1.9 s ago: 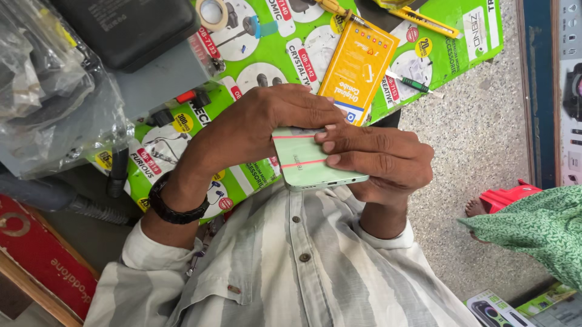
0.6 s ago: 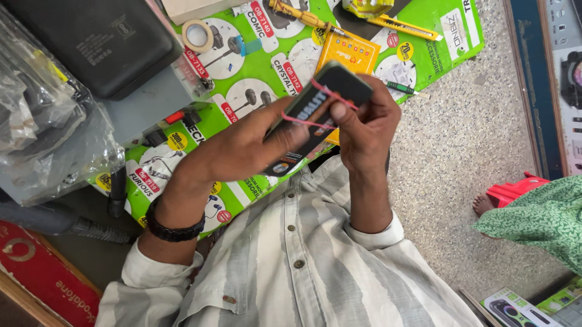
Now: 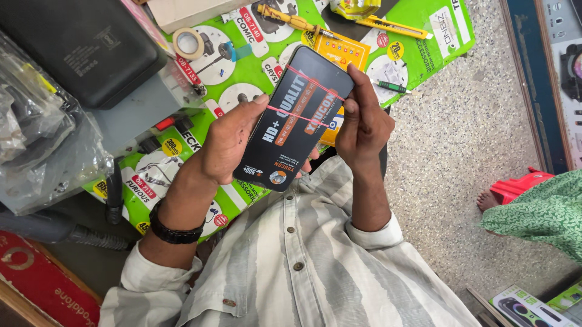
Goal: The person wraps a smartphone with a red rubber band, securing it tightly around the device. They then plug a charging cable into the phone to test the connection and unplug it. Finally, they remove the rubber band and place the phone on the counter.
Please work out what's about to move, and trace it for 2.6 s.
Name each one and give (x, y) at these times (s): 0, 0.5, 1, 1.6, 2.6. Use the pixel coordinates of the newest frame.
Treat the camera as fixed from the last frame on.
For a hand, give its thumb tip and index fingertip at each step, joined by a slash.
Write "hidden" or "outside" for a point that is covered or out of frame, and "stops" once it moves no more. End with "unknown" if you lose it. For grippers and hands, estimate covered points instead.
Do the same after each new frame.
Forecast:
light green smartphone with printed screen film: (294, 118) (293, 108) (297, 112) (298, 137) (257, 112)
yellow packet: (344, 56) (344, 56) (344, 56) (344, 56) (327, 88)
left hand: (262, 94)/(314, 118) (256, 98)/(313, 110) (265, 96)/(318, 116) (291, 111)/(316, 137) (248, 85)/(275, 82)
right hand: (351, 95)/(357, 69) (337, 110)/(350, 74) (328, 116)/(361, 73) (332, 122)/(340, 90) (324, 124)/(323, 120)

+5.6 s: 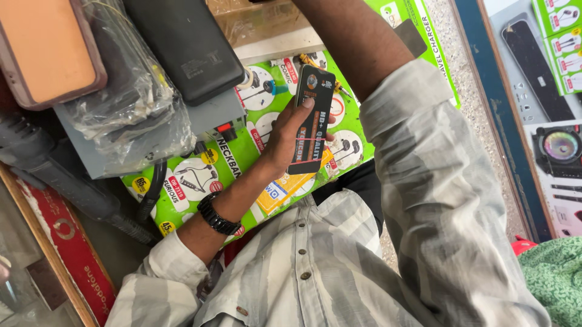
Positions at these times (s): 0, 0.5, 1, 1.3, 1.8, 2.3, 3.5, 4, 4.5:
light green smartphone with printed screen film: (311, 120) (312, 119) (310, 117) (311, 115) (316, 133) (322, 130) (319, 131) (316, 127) (314, 125)
left hand: (308, 99)/(326, 103) (313, 99)/(328, 100) (305, 94)/(327, 101) (309, 92)/(329, 103) (317, 101)/(333, 117) (330, 105)/(341, 118) (334, 122)/(337, 116) (332, 118)/(335, 112) (329, 112)/(334, 112)

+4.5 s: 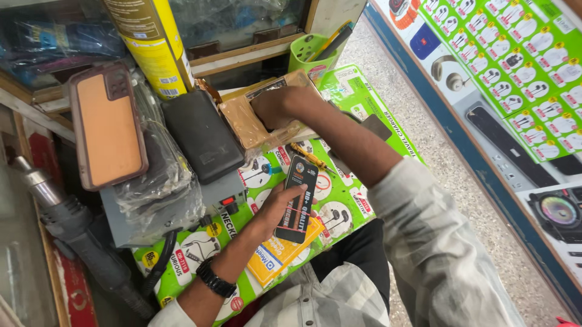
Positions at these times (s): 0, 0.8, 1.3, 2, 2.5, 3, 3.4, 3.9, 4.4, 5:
light green smartphone with printed screen film: (296, 199) (274, 187) (292, 195) (290, 193) (296, 198) (290, 195) (307, 209) (311, 243) stops
red rubber band: hidden (322, 189) (319, 188) (317, 187) (321, 188) (345, 199) (367, 208) (338, 221) (314, 244) (318, 242)
left hand: (305, 187)/(311, 187) (281, 182)/(281, 168) (285, 202)/(311, 181) (274, 194)/(310, 180) (273, 193)/(314, 188) (259, 177)/(312, 185) (279, 182)/(327, 195) (318, 223)/(325, 239) (330, 265)/(318, 230) (327, 271)/(313, 239)
right hand: (270, 119)/(269, 120) (327, 182)/(323, 175) (323, 192)/(320, 188) (321, 191)/(321, 195) (326, 191)/(324, 195) (379, 201)/(371, 198) (368, 212)/(361, 171) (325, 246)/(318, 203) (317, 248)/(315, 234) (318, 245)/(315, 231)

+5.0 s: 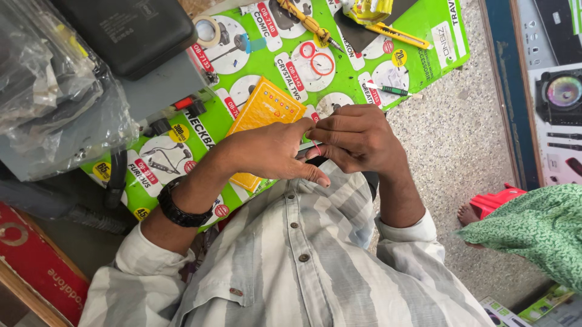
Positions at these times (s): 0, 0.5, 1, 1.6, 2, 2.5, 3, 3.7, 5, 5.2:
light green smartphone with printed screen film: (305, 148) (305, 136) (294, 97) (284, 93) (317, 118) (299, 150) (308, 127) (305, 112) (303, 102) (306, 108)
red rubber band: (316, 148) (321, 144) (347, 105) (334, 91) (375, 102) (309, 146) (317, 123) (307, 101) (303, 97) (310, 96)
left hand: (325, 185)/(307, 138) (324, 157)/(327, 134) (265, 125)/(316, 95) (243, 118)/(319, 73) (310, 156)/(327, 120) (312, 185)/(301, 153) (300, 117)/(325, 112) (265, 66)/(331, 100) (295, 140)/(297, 83) (305, 142)/(315, 82)
right hand: (315, 151)/(313, 134) (332, 170)/(370, 110) (448, 106)/(419, 121) (436, 71)/(391, 17) (361, 133)/(353, 38) (309, 162)/(303, 139) (356, 111)/(366, 74) (344, 112)/(349, 103) (300, 105)/(300, 85) (327, 93)/(329, 77)

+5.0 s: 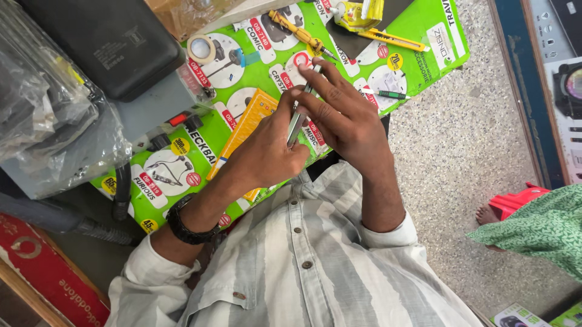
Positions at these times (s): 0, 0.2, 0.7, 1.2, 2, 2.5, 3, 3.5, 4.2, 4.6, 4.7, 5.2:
light green smartphone with printed screen film: (303, 107) (306, 113) (304, 113) (310, 116) (290, 88) (273, 79) (255, 85) (279, 101) (289, 112) (299, 122) (295, 120) (298, 165)
red rubber band: (303, 103) (309, 101) (305, 96) (312, 101) (291, 77) (273, 69) (258, 72) (288, 88) (293, 104) (307, 117) (302, 115) (314, 159)
red rubber band: (319, 71) (319, 71) (319, 71) (319, 71) (319, 71) (319, 71) (319, 71) (309, 75) (344, 107) (367, 125) (391, 109) (344, 135)
left hand: (297, 145)/(297, 89) (307, 146)/(313, 87) (260, 73)/(326, 104) (269, 77)/(334, 108) (276, 129)/(320, 85) (277, 107)/(302, 71) (243, 55)/(275, 62) (271, 77)/(302, 76) (262, 92)/(322, 85) (293, 91)/(333, 93) (281, 82)/(331, 88) (320, 126)/(323, 172)
right hand: (299, 110)/(298, 91) (326, 97)/(326, 81) (347, 117)/(352, 102) (349, 109)/(358, 103) (331, 90)/(330, 83) (328, 89)/(328, 82) (308, 76)/(309, 64) (314, 78)/(315, 76) (362, 97)/(357, 112) (379, 103)/(374, 78) (393, 89)/(387, 63) (332, 169)/(321, 108)

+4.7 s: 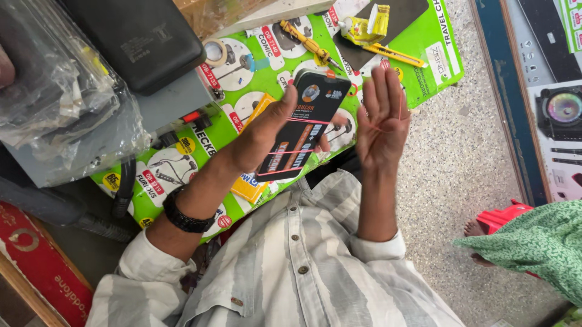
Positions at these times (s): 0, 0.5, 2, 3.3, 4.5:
light green smartphone with printed screen film: (301, 125) (299, 169) (298, 170) (298, 169) (292, 119)
red rubber band: (307, 121) (314, 165) (314, 164) (306, 167) (293, 109)
red rubber band: (389, 120) (346, 142) (342, 141) (331, 157) (297, 71)
left hand: (290, 88)/(336, 97) (323, 132)/(322, 177) (322, 133)/(311, 177) (330, 189)/(308, 180) (249, 69)/(322, 87)
right hand: (392, 101)/(386, 76) (332, 175)/(324, 115) (335, 161)/(327, 125) (325, 114)/(337, 148) (344, 102)/(343, 76)

